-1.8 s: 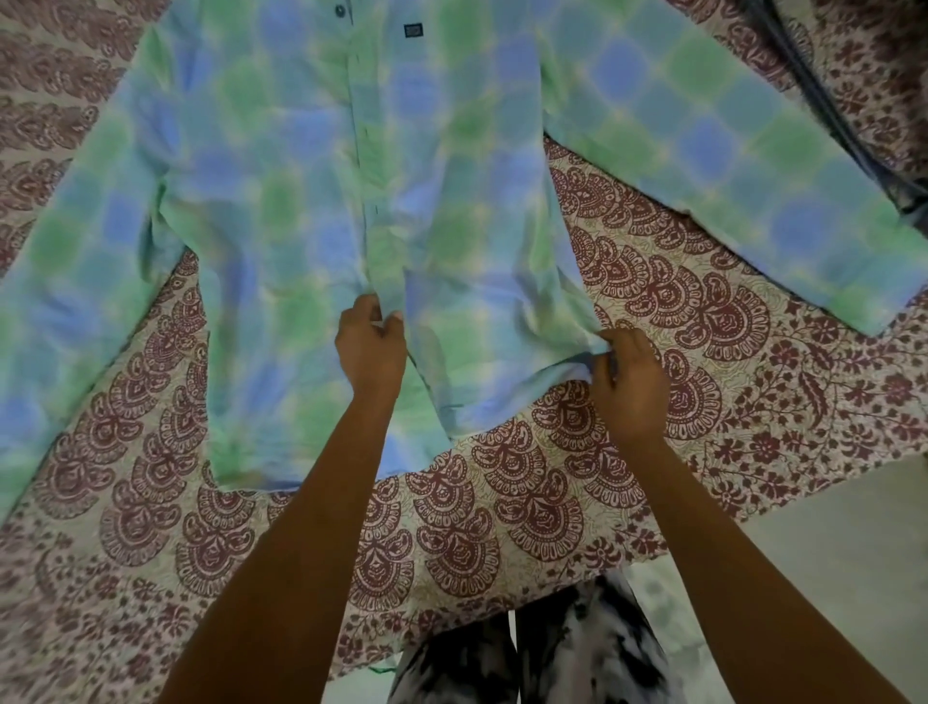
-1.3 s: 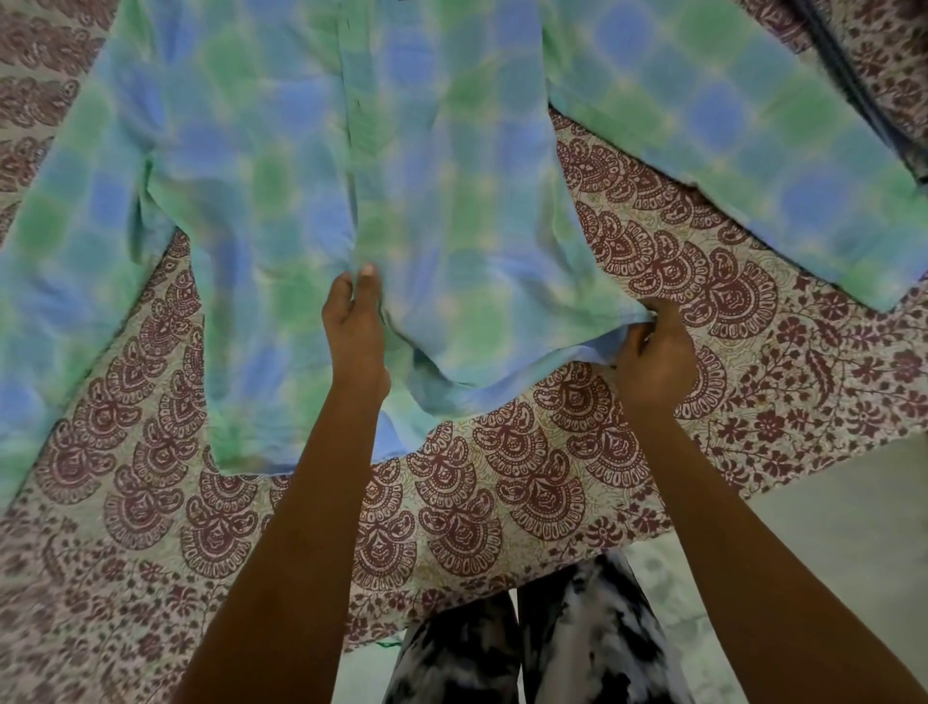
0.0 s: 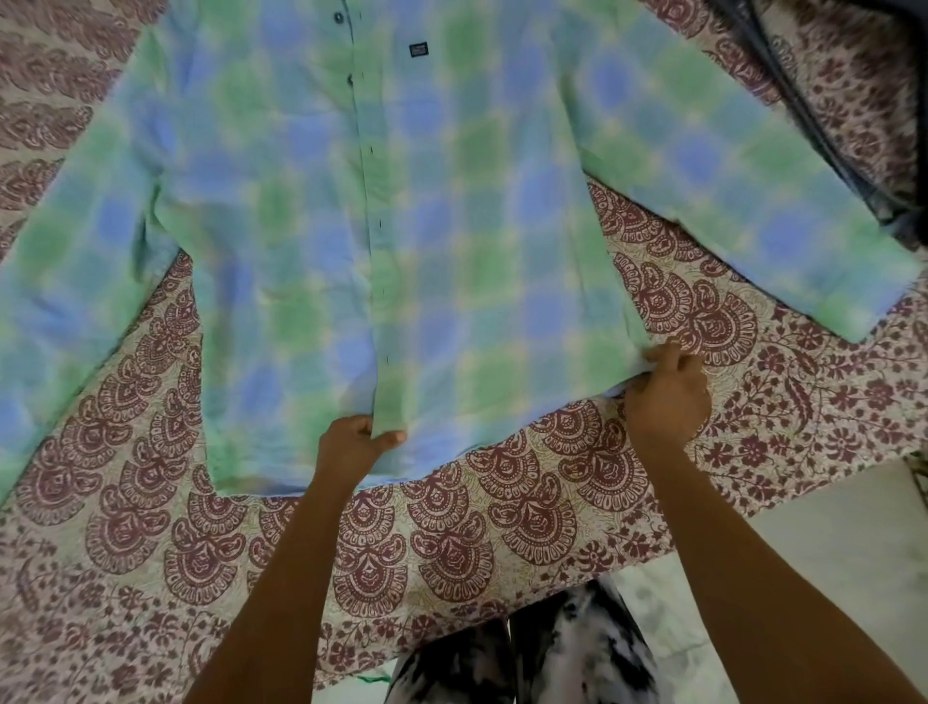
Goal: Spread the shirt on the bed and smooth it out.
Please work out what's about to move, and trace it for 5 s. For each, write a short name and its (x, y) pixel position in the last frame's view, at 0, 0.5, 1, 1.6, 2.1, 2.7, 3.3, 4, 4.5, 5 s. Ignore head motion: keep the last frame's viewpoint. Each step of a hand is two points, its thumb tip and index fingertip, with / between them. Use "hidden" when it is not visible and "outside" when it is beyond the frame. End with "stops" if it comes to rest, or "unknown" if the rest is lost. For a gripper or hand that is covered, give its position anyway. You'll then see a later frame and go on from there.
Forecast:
green and blue plaid shirt: (373, 157) (373, 156) (376, 148) (366, 128) (372, 149) (368, 152) (369, 159) (370, 159) (373, 157) (358, 175)
left hand: (405, 434)/(390, 437) (379, 326)/(370, 321) (379, 147)/(358, 133) (349, 119)/(344, 87) (384, 146)/(357, 120) (386, 214)/(361, 200) (387, 236)/(368, 219) stops
right hand: (650, 384)/(658, 362) (620, 280)/(616, 263) (556, 132)/(546, 144) (546, 82)/(553, 87) (578, 137)/(592, 148) (593, 197)/(609, 221) (686, 213)/(678, 188) (749, 185)/(778, 164) (852, 185)/(864, 177) (739, 263)/(782, 260)

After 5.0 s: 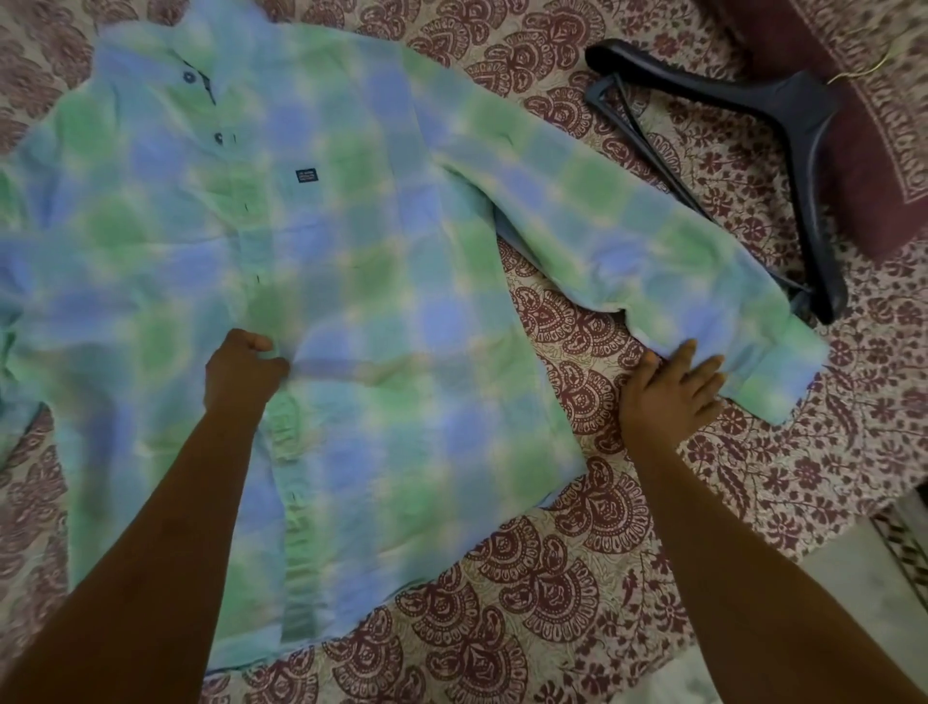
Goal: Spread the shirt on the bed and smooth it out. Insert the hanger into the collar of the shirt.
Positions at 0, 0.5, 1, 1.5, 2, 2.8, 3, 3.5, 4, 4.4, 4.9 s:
green and blue plaid shirt: (261, 284) (261, 278) (266, 288) (259, 281) (259, 281) (259, 281) (259, 281) (259, 281) (259, 281) (259, 281) (285, 293)
black clothes hanger: (754, 142) (754, 142) (754, 142) (754, 142) (754, 142) (718, 115) (669, 89) (258, 198) (94, 201) (24, 177) (34, 175)
left hand: (285, 360)/(270, 346) (308, 446)/(305, 429) (317, 491)/(271, 512) (316, 464)/(301, 448) (680, 300)/(685, 276) (675, 132)/(655, 103) (641, 73)/outside (101, 124)/(62, 102) outside outside outside
right hand: (654, 355)/(695, 345) (529, 366)/(541, 387) (542, 408)/(571, 418) (604, 413)/(633, 388) (852, 300)/(864, 282) (841, 201)/(863, 159) (834, 163)/(847, 115) (428, 196)/(416, 131) (220, 150)/(233, 112) (251, 125)/(256, 112) (245, 123)/(265, 110)

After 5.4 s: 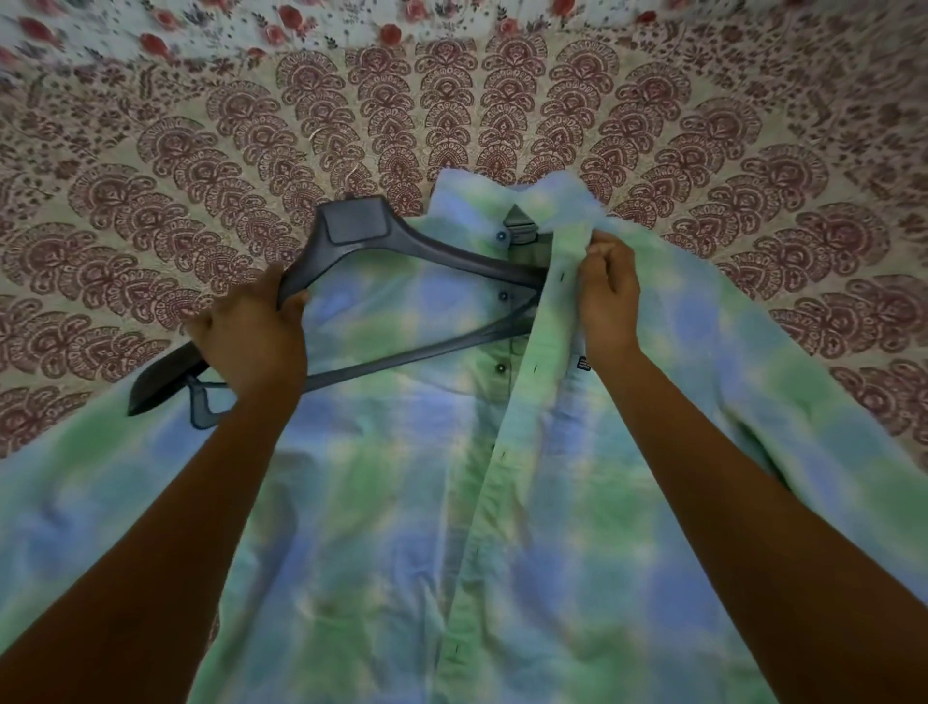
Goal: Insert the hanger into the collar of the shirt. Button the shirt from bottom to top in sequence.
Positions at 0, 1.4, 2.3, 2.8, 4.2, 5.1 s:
green and blue plaid shirt: (503, 462) (507, 443) (489, 462) (498, 441) (497, 445) (495, 484)
black clothes hanger: (370, 283) (540, 224) (501, 253) hidden hidden hidden
left hand: (292, 289)/(274, 275) (518, 296)/(483, 258) (416, 187)/(421, 197) (512, 239)/(516, 234) outside outside
right hand: (587, 255)/(582, 262) (631, 227)/(634, 233) (620, 246)/(624, 239) (589, 239)/(602, 221) outside outside

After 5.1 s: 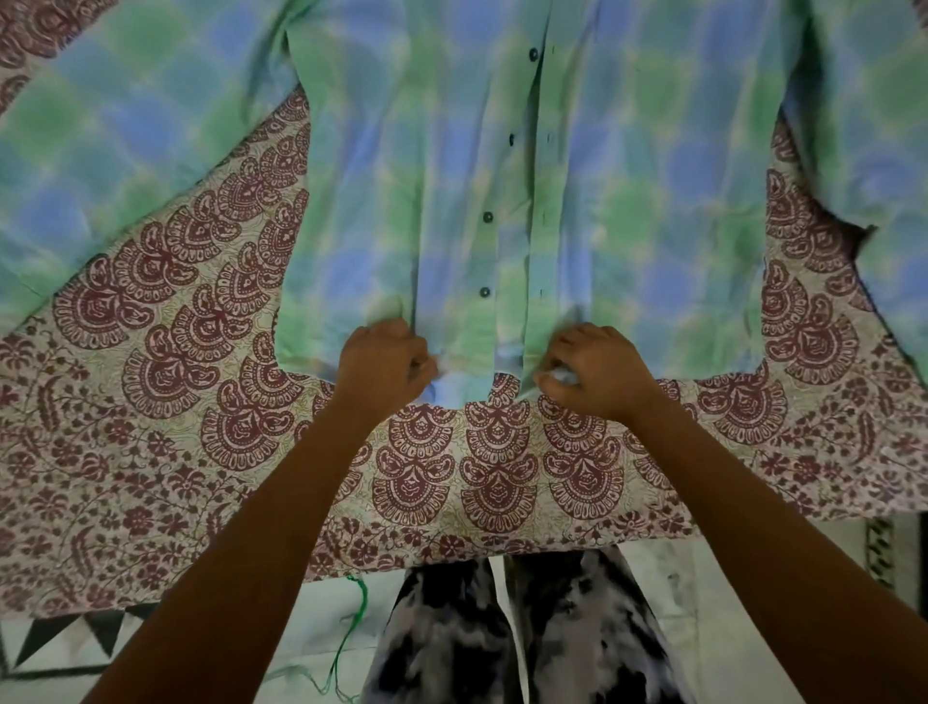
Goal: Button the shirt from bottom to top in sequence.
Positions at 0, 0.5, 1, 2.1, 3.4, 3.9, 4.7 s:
green and blue plaid shirt: (545, 61) (548, 76) (551, 81) (564, 84) (558, 115) (558, 119) (547, 132)
left hand: (429, 361)/(414, 370) (488, 295)/(482, 287) (509, 288)/(510, 285) (514, 303)/(522, 290) (516, 289)/(518, 287) (515, 290)/(514, 287) (511, 299)/(511, 286)
right hand: (537, 375)/(557, 372) (511, 318)/(546, 299) (549, 298)/(539, 293) (542, 302)/(536, 301) (541, 299)/(529, 301) (536, 298)/(533, 297) (532, 299)/(532, 300)

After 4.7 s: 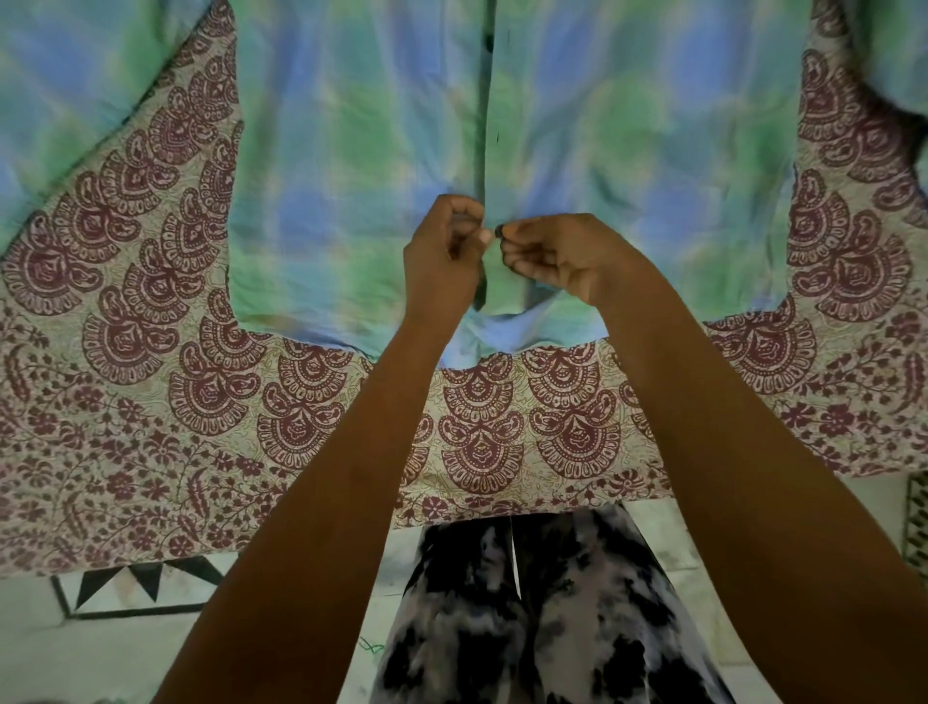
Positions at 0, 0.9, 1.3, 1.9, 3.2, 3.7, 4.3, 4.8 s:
green and blue plaid shirt: (505, 12) outside outside outside outside outside outside outside
left hand: (481, 236)/(479, 220) (458, 167)/(482, 152) (461, 155)/(487, 144) (488, 151)/(492, 148) (494, 150)/(501, 140) (495, 136)/(500, 128) (472, 146)/(480, 139) (474, 133)/(463, 127)
right hand: (505, 234)/(503, 234) (533, 161)/(540, 136) (485, 205)/(505, 163) (534, 162)/(527, 157) (513, 149)/(517, 144) (514, 151)/(509, 146) (505, 150)/(490, 153) (507, 138)/(496, 141)

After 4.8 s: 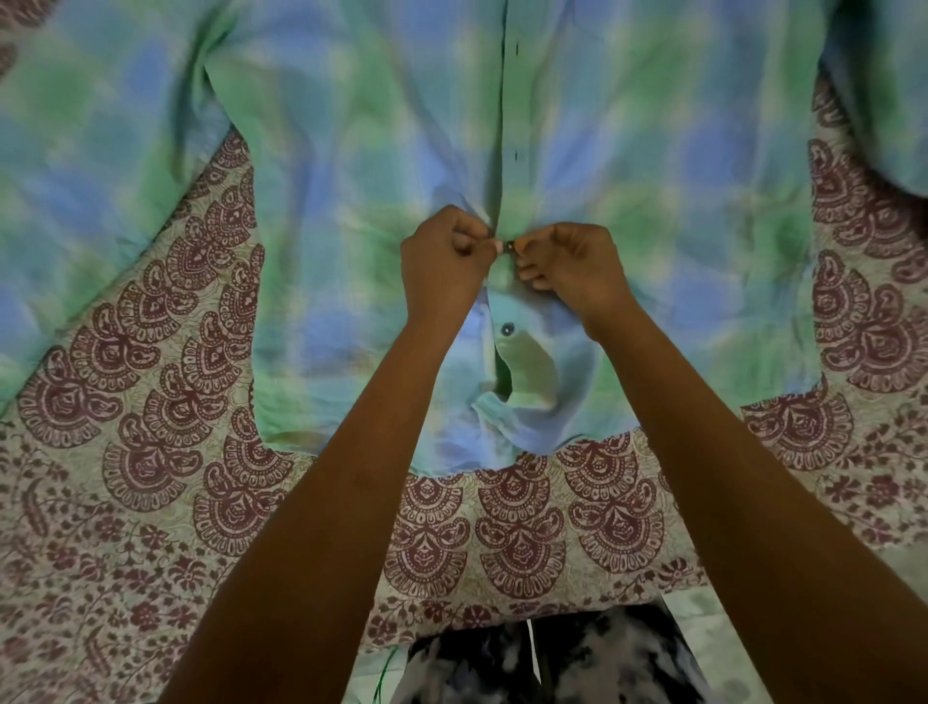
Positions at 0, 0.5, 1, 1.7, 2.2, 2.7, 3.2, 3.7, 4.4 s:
left hand: (492, 243)/(481, 238) (463, 160)/(478, 151) (496, 161)/(509, 155) (513, 153)/(526, 149) (508, 173)/(524, 152) (520, 164)/(525, 157) (501, 165)/(507, 156) (502, 160)/(505, 156) (462, 80)/(477, 73)
right hand: (525, 245)/(516, 251) (520, 193)/(535, 164) (534, 175)/(533, 156) (540, 170)/(528, 158) (535, 170)/(535, 162) (534, 160)/(535, 160) (532, 161)/(528, 156) (531, 168)/(527, 160) (519, 89)/(532, 70)

